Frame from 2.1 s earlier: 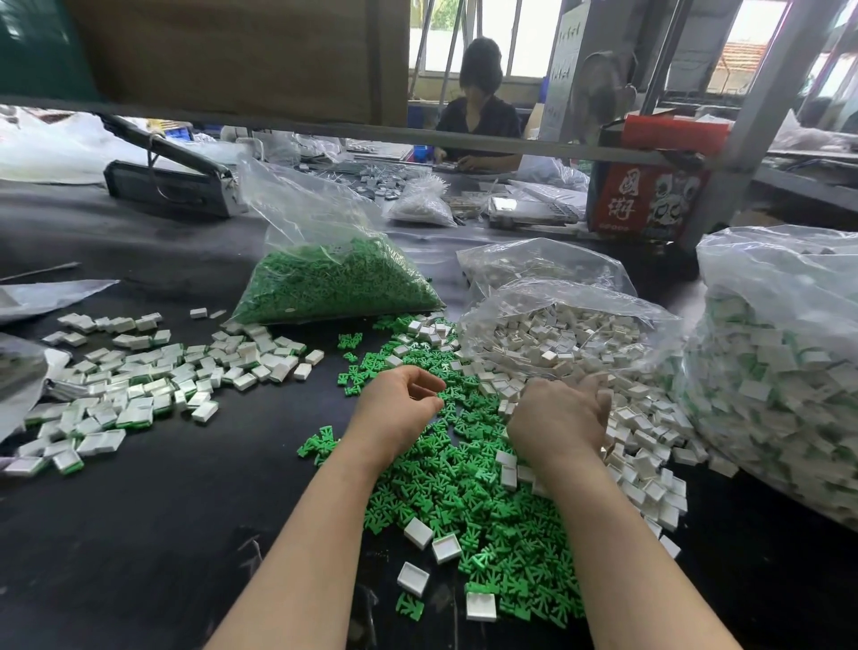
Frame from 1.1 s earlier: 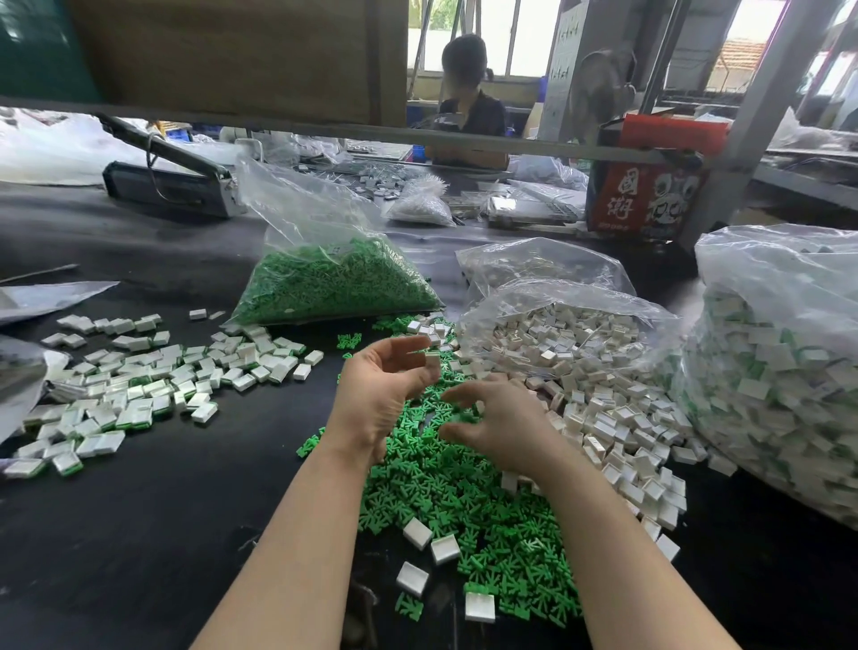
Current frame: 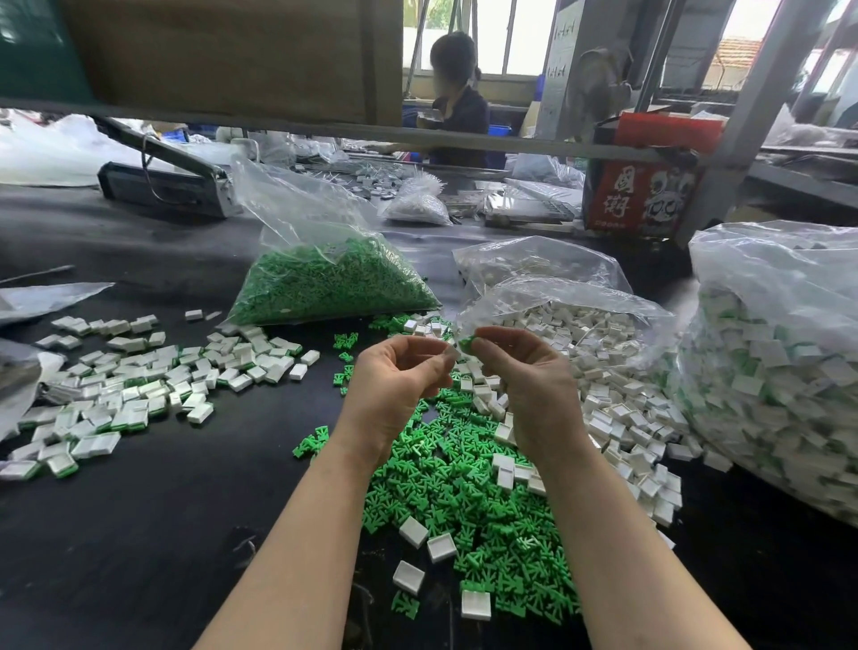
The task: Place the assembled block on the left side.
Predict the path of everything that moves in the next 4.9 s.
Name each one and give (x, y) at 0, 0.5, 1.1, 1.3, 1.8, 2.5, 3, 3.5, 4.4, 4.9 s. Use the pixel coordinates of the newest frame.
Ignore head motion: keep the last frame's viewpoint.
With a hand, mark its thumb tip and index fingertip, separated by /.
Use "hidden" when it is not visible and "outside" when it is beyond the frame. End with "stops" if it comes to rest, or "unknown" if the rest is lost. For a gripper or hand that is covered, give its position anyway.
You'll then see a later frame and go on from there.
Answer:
small white plastic block: (448, 350) (449, 347) (446, 352) (448, 349) (449, 353) (465, 356) (467, 358) (460, 366) hidden hidden
small green plastic part: (465, 344) (459, 346) (458, 349) (454, 352) (454, 353) hidden hidden hidden (464, 361) (464, 362)
left hand: (454, 354)/(449, 350) (456, 354)/(451, 349) (448, 351)/(450, 343) (444, 355)/(447, 343) (450, 356)/(450, 343) (459, 352)/(456, 347) (465, 357)/(461, 350) (457, 370)/(470, 387) (463, 368)/(487, 380) (462, 368)/(483, 385)
right hand: (474, 348)/(476, 336) (462, 354)/(465, 337) (462, 353)/(466, 333) (457, 361)/(464, 342) (460, 351)/(455, 368) (477, 342)/(470, 372) (478, 341)/(468, 371) (467, 354)/(467, 384) (471, 363)/(472, 386) (472, 362)/(472, 386)

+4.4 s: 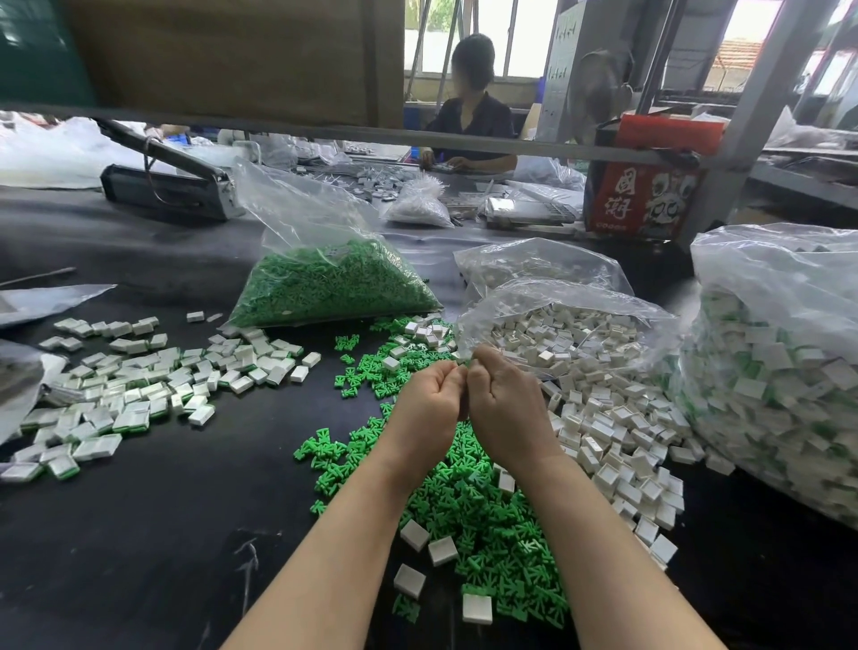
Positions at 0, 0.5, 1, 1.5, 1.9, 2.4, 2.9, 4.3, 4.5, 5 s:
left hand: (464, 370)/(488, 382) (463, 370)/(484, 388) (468, 364)/(489, 390) (461, 365)/(465, 389) (459, 376)/(470, 392) (458, 376)/(465, 397) (458, 372)/(464, 406) (459, 383)/(481, 392) stops
right hand: (472, 365)/(473, 389) (473, 364)/(473, 389) (480, 346)/(477, 376) (471, 351)/(478, 383) (462, 363)/(468, 390) (455, 367)/(459, 392) (454, 367)/(455, 372) (453, 362)/(440, 394) (446, 370)/(437, 404) (447, 374)/(441, 405)

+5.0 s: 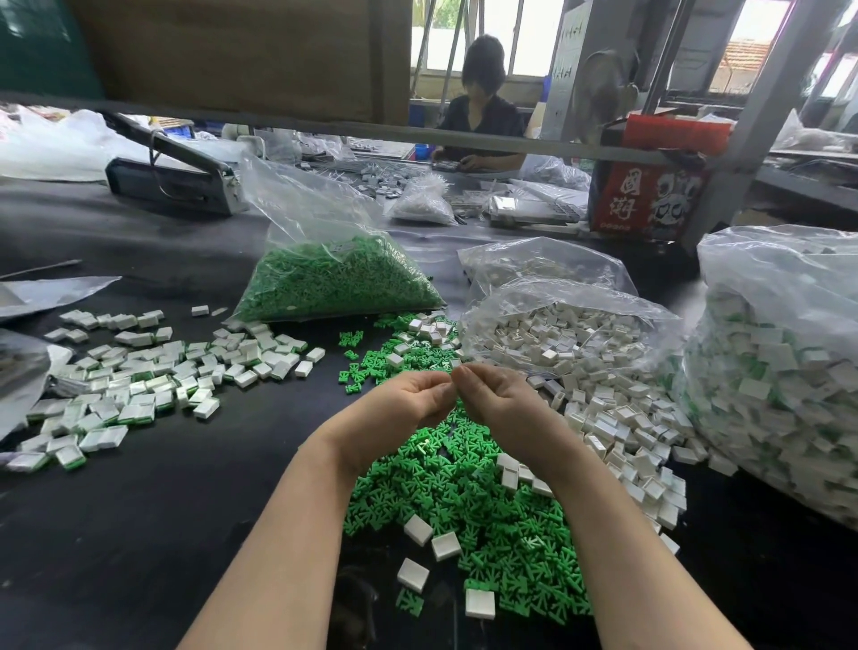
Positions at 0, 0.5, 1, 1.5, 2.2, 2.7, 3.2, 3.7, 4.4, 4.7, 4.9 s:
left hand: (466, 384)/(486, 393) (474, 380)/(484, 392) (475, 375)/(473, 377) (453, 365)/(473, 360) (466, 352)/(458, 389) (451, 363)/(443, 388) (460, 363)/(454, 385) (458, 363)/(453, 390) (455, 360)/(459, 391) (456, 356)/(475, 382) (459, 357)/(471, 386)
right hand: (452, 371)/(446, 401) (475, 350)/(466, 395) (474, 350)/(459, 387) (464, 353)/(465, 394) (480, 356)/(483, 381) (472, 362)/(483, 390) (468, 369)/(481, 394) (464, 368)/(472, 399) (471, 359)/(479, 391) (474, 351)/(465, 385) (475, 351)/(468, 386)

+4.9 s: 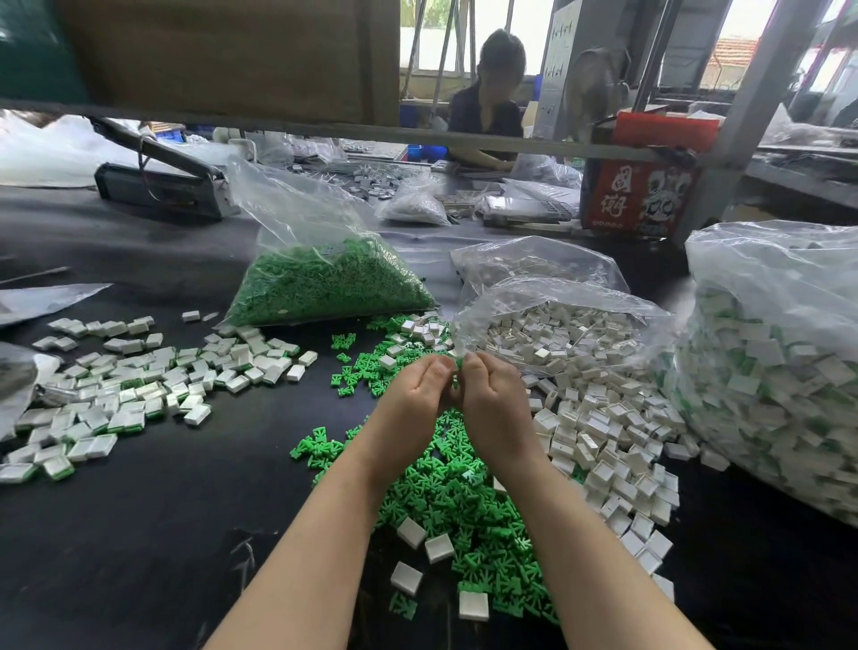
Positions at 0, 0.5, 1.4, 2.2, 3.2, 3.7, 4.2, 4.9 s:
left hand: (450, 358)/(462, 387) (451, 362)/(477, 378) (450, 363)/(475, 381) (443, 347)/(466, 346) (443, 353)/(449, 382) (449, 368)/(447, 398) (450, 360)/(474, 382) (450, 355)/(461, 348)
right hand: (466, 352)/(459, 387) (463, 358)/(447, 381) (458, 362)/(448, 395) (452, 356)/(447, 319) (461, 346)/(456, 371) (455, 361)/(461, 391) (458, 351)/(453, 382) (463, 347)/(435, 368)

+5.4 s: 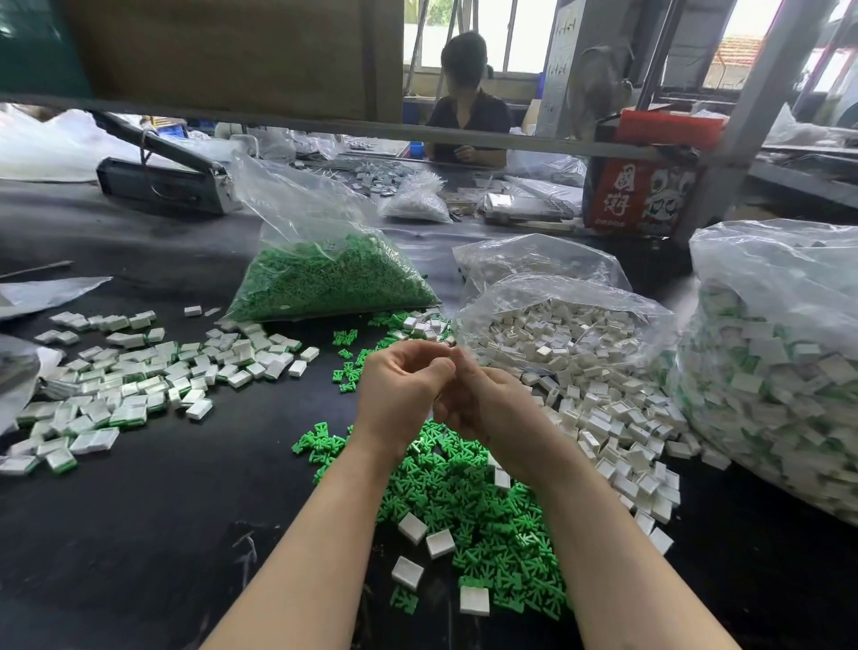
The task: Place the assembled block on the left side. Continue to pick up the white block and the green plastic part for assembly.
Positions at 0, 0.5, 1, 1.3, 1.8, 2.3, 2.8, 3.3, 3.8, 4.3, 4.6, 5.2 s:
small white plastic block: hidden hidden hidden hidden hidden (461, 358) (452, 351) (356, 366) (273, 378) stops
left hand: (445, 361)/(454, 362) (451, 360)/(464, 358) (458, 361)/(474, 366) (457, 361)/(474, 365) (459, 363)/(467, 371) (453, 356)/(464, 355) (444, 345)/(442, 345) (265, 360)/(271, 356) (337, 339)/(321, 325) (469, 409)/(457, 377) (468, 385)/(456, 374) (464, 380)/(459, 375)
right hand: (452, 348)/(427, 388) (455, 352)/(431, 381) (456, 350)/(444, 392) (455, 351)/(445, 393) (453, 356)/(451, 402) (472, 343)/(448, 384) (473, 350)/(462, 384) (488, 378)/(489, 390) (536, 384)/(537, 364) (543, 392)/(530, 389) (537, 391)/(531, 384) (538, 378)/(533, 372)

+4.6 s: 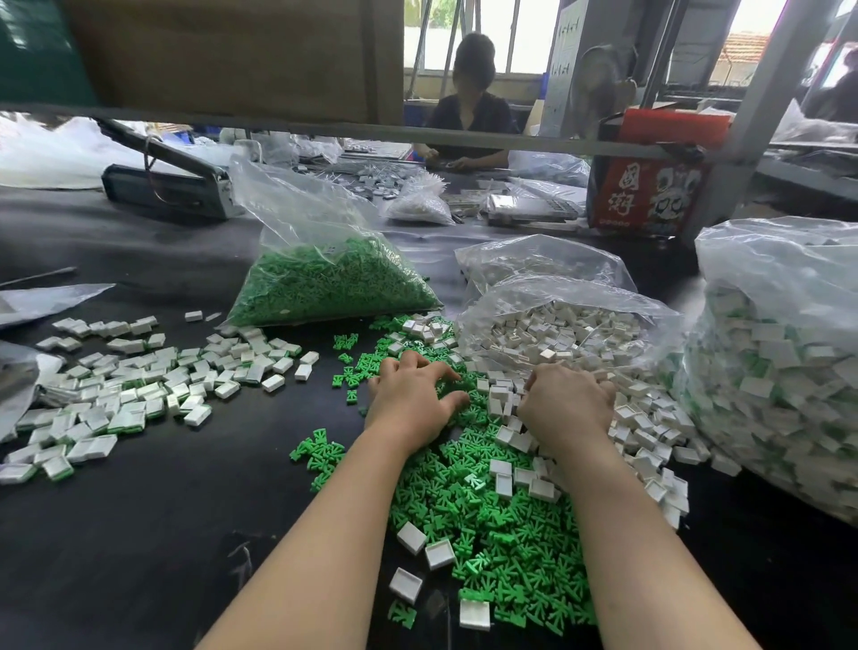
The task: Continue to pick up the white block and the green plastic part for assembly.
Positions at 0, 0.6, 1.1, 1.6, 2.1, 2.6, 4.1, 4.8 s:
small white plastic block: hidden hidden (511, 361) (502, 358) (490, 359) (451, 344) stops
left hand: (469, 389)/(458, 378) (465, 385)/(461, 379) (467, 365)/(463, 362) (474, 361)/(469, 355) (463, 357)/(469, 350) (448, 335)/(445, 334) (455, 346)/(457, 335) (460, 347)/(463, 330)
right hand: (540, 395)/(534, 388) (541, 382)/(536, 375) (509, 355)/(514, 357) (499, 353)/(505, 351) (488, 357)/(494, 357) (447, 407)/(449, 382) (435, 412)/(437, 401) (480, 348)/(475, 346)

